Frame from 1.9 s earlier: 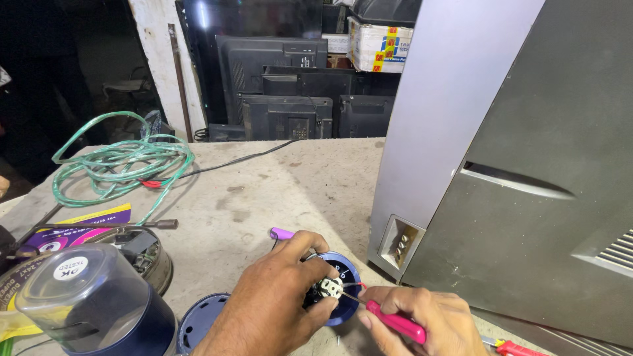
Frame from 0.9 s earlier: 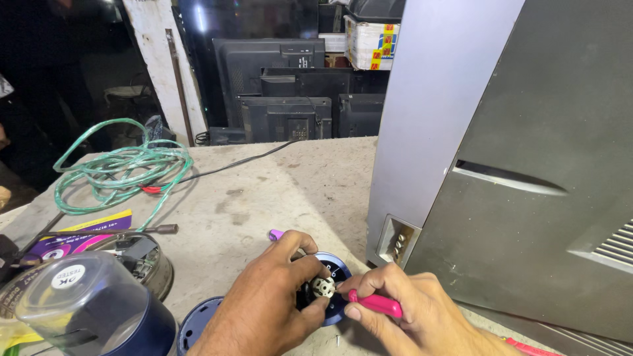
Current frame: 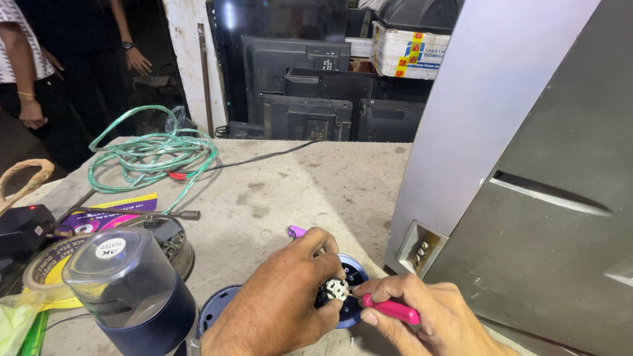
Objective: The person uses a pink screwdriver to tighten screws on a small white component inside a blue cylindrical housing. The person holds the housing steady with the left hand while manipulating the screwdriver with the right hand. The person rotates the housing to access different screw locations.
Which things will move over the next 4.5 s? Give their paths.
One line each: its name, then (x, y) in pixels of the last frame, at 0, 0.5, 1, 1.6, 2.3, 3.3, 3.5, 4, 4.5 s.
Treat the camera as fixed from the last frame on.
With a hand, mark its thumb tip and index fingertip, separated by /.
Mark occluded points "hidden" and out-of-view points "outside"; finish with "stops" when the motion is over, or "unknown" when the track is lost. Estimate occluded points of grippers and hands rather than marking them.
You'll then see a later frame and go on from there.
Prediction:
pink-handled screwdriver: (384, 307) (388, 306) (400, 301) (396, 293) (388, 291) (401, 297) (401, 306) (396, 308) (391, 298)
left hand: (337, 310)/(335, 283) (339, 305)/(337, 284) (339, 311)/(343, 291) (343, 315)/(349, 291) (343, 315)/(345, 296) (351, 309)/(353, 288) (340, 307)/(341, 293) (343, 306)/(344, 289) (339, 307)/(344, 281)
right hand: (369, 318)/(380, 297) (370, 310)/(386, 294) (384, 304)/(403, 287) (383, 298)/(401, 281) (377, 299)/(395, 277) (391, 301)/(409, 284) (387, 305)/(409, 290) (380, 310)/(404, 293) (378, 306)/(396, 288)

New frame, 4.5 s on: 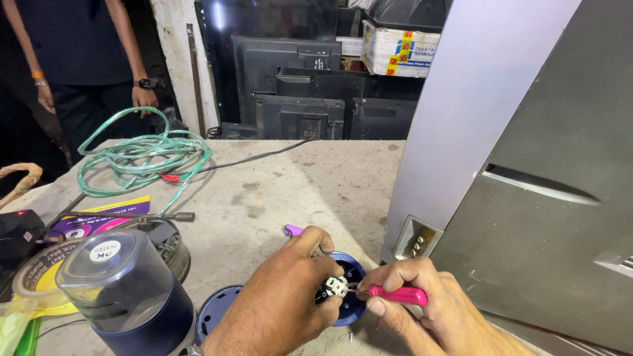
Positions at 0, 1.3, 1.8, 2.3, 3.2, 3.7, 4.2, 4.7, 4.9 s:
pink-handled screwdriver: (389, 294) (385, 293) (381, 305) (450, 294) (386, 280) (393, 291) (395, 296) (387, 344) (391, 341)
blue cylindrical motor housing: (340, 289) (343, 293) (343, 295) (345, 298) (345, 305) (347, 304) (344, 298) stops
small motor with white end cap: (336, 287) (341, 292) (341, 292) (341, 296) (340, 300) (345, 309) (343, 308) (348, 306) (349, 307)
left hand: (337, 305)/(341, 279) (340, 314)/(341, 289) (341, 317)/(339, 291) (340, 317)/(340, 290) (340, 322)/(350, 278) (341, 348)/(333, 281) (349, 324)/(343, 266) (350, 329)/(338, 259) (355, 328)/(342, 258)
right hand: (376, 302)/(393, 284) (371, 301)/(391, 279) (381, 306)/(382, 293) (417, 290)/(429, 283) (351, 299)/(364, 284) (356, 312)/(372, 285) (360, 310)/(379, 284) (374, 318)/(358, 303) (371, 320)/(359, 301)

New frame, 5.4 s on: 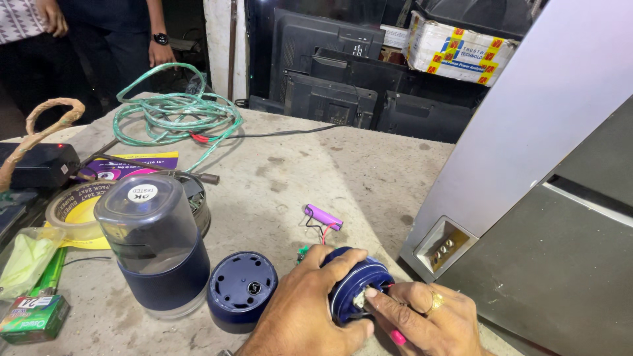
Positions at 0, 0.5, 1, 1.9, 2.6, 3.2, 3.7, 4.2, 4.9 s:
pink-handled screwdriver: (398, 337) (395, 327) (387, 298) (390, 316) (391, 329) (395, 304) (442, 310) (423, 283) (416, 280)
blue cylindrical motor housing: (358, 288) (356, 283) (349, 276) (353, 287) (355, 286) (346, 281) (349, 284) (352, 289) (355, 292)
small motor with white end cap: (362, 298) (359, 290) (348, 277) (349, 289) (345, 296) (344, 279) (344, 280) (351, 286) (355, 291)
left hand: (365, 330)/(359, 251) (356, 318)/(345, 245) (355, 298)/(337, 239) (346, 299)/(339, 246) (348, 303)/(339, 246) (341, 285)/(336, 241) (341, 278)/(342, 255) (351, 277)/(347, 265) (355, 278)/(345, 267)
right hand: (376, 310)/(372, 289) (375, 305)/(370, 282) (362, 297)/(358, 268) (361, 307)/(361, 284) (360, 308)/(362, 290) (361, 297)/(360, 267) (471, 253)/(422, 276) (395, 289)/(404, 276) (389, 284)/(418, 266)

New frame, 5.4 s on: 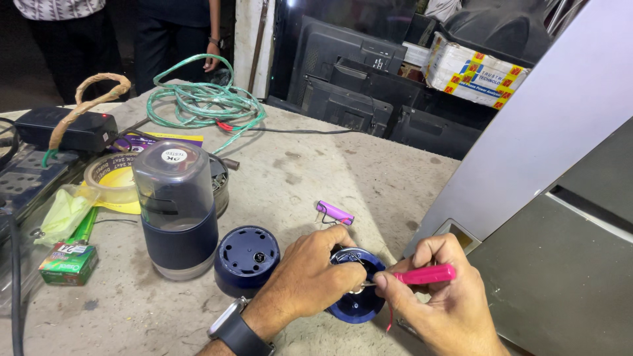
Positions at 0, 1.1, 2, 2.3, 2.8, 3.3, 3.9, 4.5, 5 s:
pink-handled screwdriver: (411, 277) (415, 243) (388, 258) (386, 265) (416, 276) outside (412, 310) (379, 293) (375, 291)
blue cylindrical motor housing: (356, 286) (353, 275) (354, 273) (353, 273) (354, 292) (355, 351) (351, 335) (344, 326) (345, 330)
small motor with white end cap: (356, 287) (353, 272) (353, 272) (353, 272) (353, 290) (355, 347) (351, 327) (341, 317) (340, 315)
left hand: (357, 272)/(349, 263) (357, 257)/(349, 264) (358, 262)/(355, 259) (357, 263)/(349, 264) (354, 293)/(356, 263) (351, 354)/(349, 302) (354, 319)/(350, 296) (341, 313)/(328, 309) (346, 313)/(330, 288)
right hand: (386, 281)/(417, 270) (395, 242)/(414, 230) (365, 268)/(362, 254) (364, 272)/(357, 258) (377, 289)/(378, 261) outside/(430, 322) (374, 321)/(369, 307) (357, 313)/(350, 302) (352, 312)/(357, 315)

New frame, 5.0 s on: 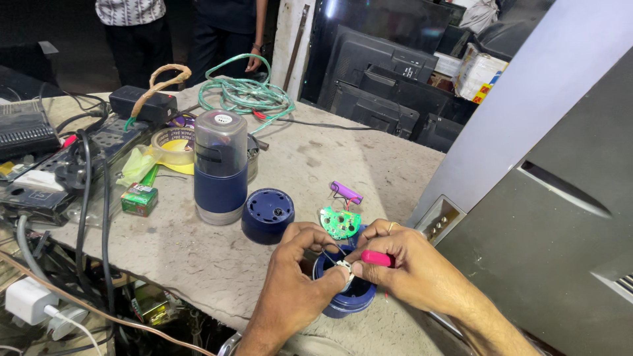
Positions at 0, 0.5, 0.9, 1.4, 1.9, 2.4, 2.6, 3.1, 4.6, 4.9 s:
pink-handled screwdriver: (375, 258) (373, 250) (376, 243) (345, 242) (332, 242) (347, 245) (362, 257) (393, 278) (432, 305) outside
blue cylindrical motor housing: (344, 284) (340, 284) (330, 285) (314, 282) (315, 280) (317, 278) (327, 288) (349, 299) (362, 317) (371, 323)
small motor with white end cap: (342, 273) (342, 271) (332, 272) (315, 272) (311, 267) (316, 267) (327, 279) (346, 293) (360, 312) (369, 320)
left hand: (346, 270)/(335, 249) (345, 272)/(332, 257) (330, 275)/(323, 264) (309, 269)/(308, 264) (318, 269)/(308, 260) (311, 266)/(300, 229) (322, 282)/(320, 259) (344, 307)/(342, 270) (355, 326)/(355, 276) (360, 330)/(358, 282)
right hand: (353, 273)/(357, 278) (355, 270)/(344, 257) (350, 260)/(344, 258) (322, 263)/(322, 248) (316, 264)/(325, 260) (323, 265)/(329, 259) (337, 279)/(333, 263) (358, 296)/(362, 269) (417, 300)/(401, 280) (597, 336)/(546, 303)

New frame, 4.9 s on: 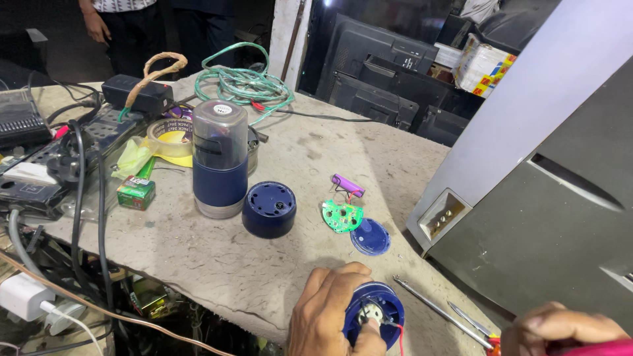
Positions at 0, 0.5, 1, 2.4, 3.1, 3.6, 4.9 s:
pink-handled screwdriver: (584, 350) outside outside outside outside (396, 354) (392, 293)
blue cylindrical motor housing: (373, 316) (377, 322) (373, 327) (363, 323) (361, 324) (359, 316) (356, 291)
small motor with white end cap: (371, 313) (377, 322) (374, 325) (359, 321) (358, 323) (356, 316) (366, 293)
left hand: (362, 324)/(360, 276) (371, 332)/(367, 284) (376, 328)/(363, 288) (360, 325)/(350, 286) (356, 327)/(349, 289) (350, 325)/(349, 281) (355, 282)/(356, 267)
right hand: (603, 330)/(552, 297) (444, 353)/(428, 350) outside/(408, 355) outside/(376, 350) outside (384, 341)/(380, 311) (367, 308)/(365, 284)

